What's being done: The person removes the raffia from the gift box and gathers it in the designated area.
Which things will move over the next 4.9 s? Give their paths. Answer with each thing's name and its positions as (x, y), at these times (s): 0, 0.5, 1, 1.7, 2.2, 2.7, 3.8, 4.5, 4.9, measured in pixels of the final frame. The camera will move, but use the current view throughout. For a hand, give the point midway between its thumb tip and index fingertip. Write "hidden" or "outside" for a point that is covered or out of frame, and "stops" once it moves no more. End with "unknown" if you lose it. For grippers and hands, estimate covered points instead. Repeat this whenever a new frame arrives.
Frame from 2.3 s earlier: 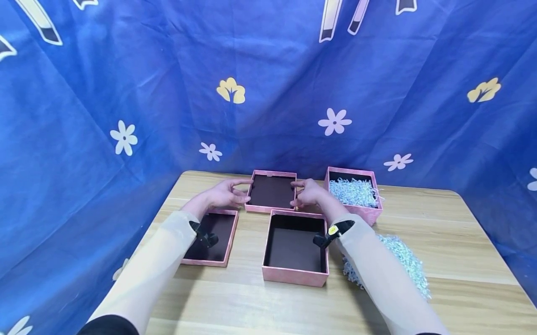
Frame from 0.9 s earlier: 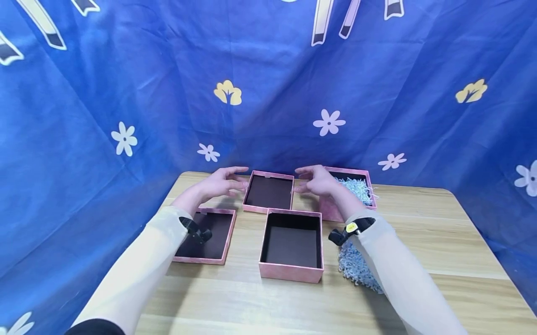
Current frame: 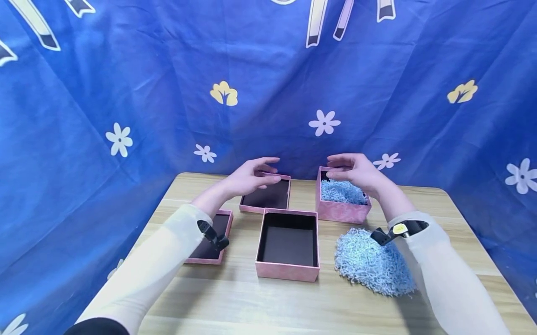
left hand: (266, 169) (296, 177) (312, 184) (317, 187) stops
right hand: (314, 167) (331, 169) (337, 173) (337, 176) (334, 179) (325, 186) (323, 196) stops

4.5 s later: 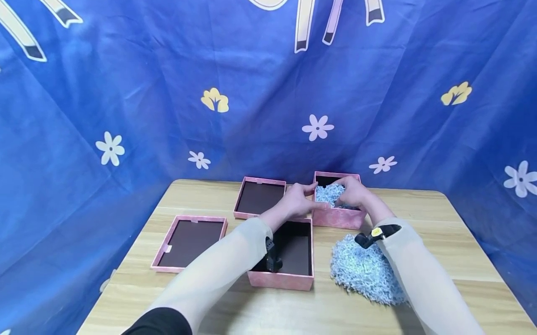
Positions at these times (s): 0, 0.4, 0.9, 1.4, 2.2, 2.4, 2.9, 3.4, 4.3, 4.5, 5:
clump of light blue raffia: (331, 195) (329, 197) (329, 196) (335, 190) (342, 183) (348, 180) (365, 173) (389, 177) (402, 198) (400, 204) (396, 211)
right hand: (319, 200) (320, 199) (318, 201) (321, 193) (329, 180) (335, 176) (354, 169) (379, 174) (392, 196) (389, 201) (383, 209)

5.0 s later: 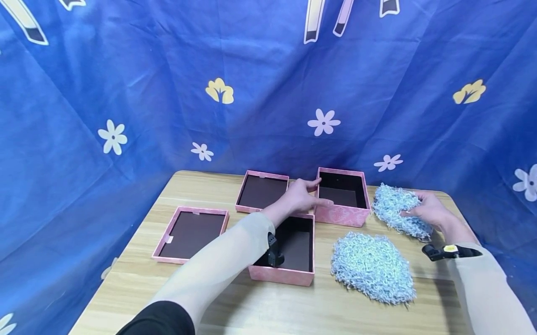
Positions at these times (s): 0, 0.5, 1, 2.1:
left hand: (314, 190) (313, 190) (313, 190) (305, 182)
right hand: (386, 208) (383, 204) (389, 200) (413, 188)

